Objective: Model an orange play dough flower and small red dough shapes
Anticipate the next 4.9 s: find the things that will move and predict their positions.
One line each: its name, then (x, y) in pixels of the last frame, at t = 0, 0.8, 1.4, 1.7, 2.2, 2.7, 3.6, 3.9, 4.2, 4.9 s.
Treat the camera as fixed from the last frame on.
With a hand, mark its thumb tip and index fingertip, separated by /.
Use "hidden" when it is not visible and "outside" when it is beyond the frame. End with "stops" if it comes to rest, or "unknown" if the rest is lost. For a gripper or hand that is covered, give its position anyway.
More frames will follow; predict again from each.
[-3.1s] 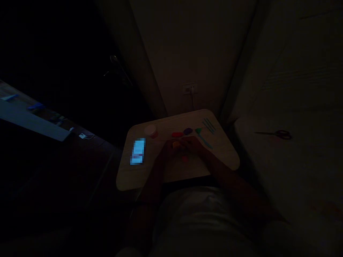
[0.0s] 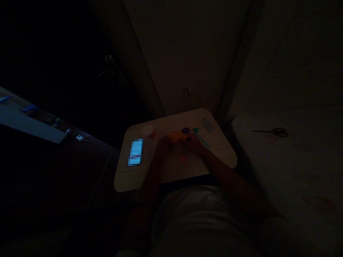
orange play dough: (176, 137) (177, 138) (175, 139) (174, 139) (177, 143) (175, 140) (175, 141) (177, 140) (176, 144) (176, 148)
small pinkish-red dough piece: (183, 158) (183, 158) (183, 158) (183, 158) (183, 158) (183, 158) (183, 158) (183, 158) (183, 158) (187, 150)
left hand: (172, 138)/(174, 138) (177, 143)/(176, 141) (177, 142)/(176, 140) (177, 142)/(175, 141) (174, 140)/(175, 141) (175, 141)/(174, 140) (171, 136)/(174, 138) (174, 139)/(174, 137) (171, 148)/(175, 142) (172, 154)/(176, 148)
right hand: (178, 140)/(179, 142) (179, 140)/(181, 143) (178, 139)/(178, 141) (179, 137)/(181, 143) (179, 137)/(182, 142) (178, 138)/(177, 140) (180, 138)/(179, 140) (181, 138)/(180, 133) (182, 145)/(179, 143) (184, 156)/(178, 149)

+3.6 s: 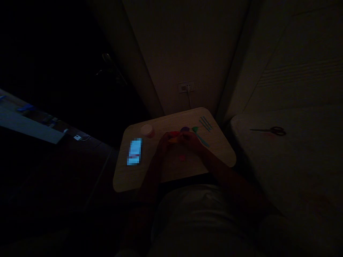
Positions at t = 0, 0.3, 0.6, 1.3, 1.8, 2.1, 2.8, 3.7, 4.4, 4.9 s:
orange play dough: (174, 140) (176, 139) (175, 144) (175, 148) (174, 149) (176, 151) hidden hidden (176, 154) (172, 157)
small pinkish-red dough piece: (182, 157) (182, 157) (182, 157) (186, 149) (189, 143) (191, 140) stops
left hand: (170, 136)/(173, 138) (173, 138)/(173, 137) (170, 147)/(174, 141) (171, 153)/(175, 148) (167, 152)/(170, 148) (168, 155)/(171, 149) (178, 165)/(176, 150) (179, 165)/(177, 150) (172, 158)/(176, 156) (156, 165)/(157, 160)
right hand: (179, 137)/(178, 139) (180, 137)/(179, 132) (182, 144)/(178, 142) (183, 155)/(177, 148) (182, 158)/(180, 153) (190, 141)/(188, 139) (172, 172)/(173, 151) (173, 169)/(173, 150) (181, 157)/(177, 155) (183, 155)/(177, 153)

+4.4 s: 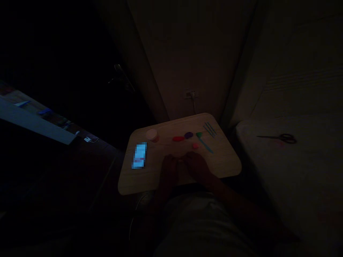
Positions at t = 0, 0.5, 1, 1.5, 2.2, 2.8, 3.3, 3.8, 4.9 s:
left hand: (176, 163)/(180, 161) (160, 169)/(161, 165) (152, 203)/(151, 194) (188, 170)/(183, 155) (185, 165)/(182, 150) (187, 176)/(183, 157) (183, 167)/(183, 157) (178, 158)/(179, 157) (180, 174)/(176, 159)
right hand: (185, 162)/(181, 160) (187, 161)/(181, 158) (187, 160)/(181, 157) (188, 159)/(184, 158) (184, 161)/(179, 151) (186, 172)/(180, 158) (184, 162)/(179, 155) (178, 156)/(179, 156) (178, 174)/(175, 159)

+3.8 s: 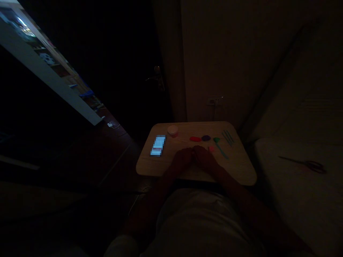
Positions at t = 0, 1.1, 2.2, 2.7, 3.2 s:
left hand: (193, 155)/(192, 155) (192, 170)/(190, 155) (190, 137)/(193, 137) (180, 130)/(188, 124) (190, 133)/(193, 127)
right hand: (193, 153)/(193, 154) (189, 169)/(189, 156) (188, 133)/(185, 127) (184, 138)/(184, 127) (192, 133)/(190, 122)

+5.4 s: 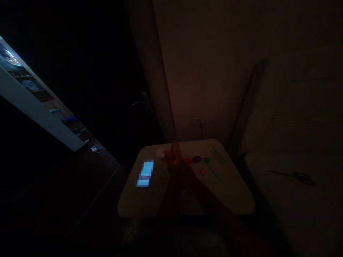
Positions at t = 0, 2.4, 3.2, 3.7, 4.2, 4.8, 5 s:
orange play dough: hidden hidden (187, 162) (186, 163) (184, 165) (184, 167) (181, 169)
right hand: (176, 162)/(174, 145) (159, 174)/(160, 156) (185, 150)/(181, 140) (184, 152)/(183, 140) (189, 155)/(189, 142) (206, 155)/(197, 154) (188, 168)/(186, 170)

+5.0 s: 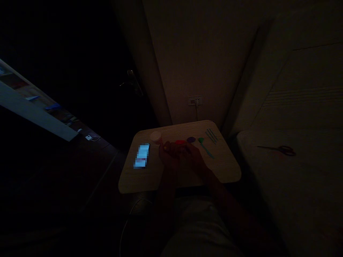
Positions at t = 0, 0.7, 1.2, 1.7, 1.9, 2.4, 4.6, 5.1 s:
left hand: (162, 139)/(167, 151) (158, 141)/(163, 153) (158, 141)/(167, 142) (158, 140)/(166, 144) (162, 140)/(170, 142) (175, 139)/(177, 141) (169, 141)/(183, 134) (171, 142)/(184, 135)
right hand: (181, 148)/(180, 150) (178, 157)/(179, 153) (181, 152)/(184, 150) (180, 154)/(181, 152) (183, 151)/(183, 148) (180, 153)/(186, 150) (181, 135)/(179, 125) (180, 138)/(178, 127)

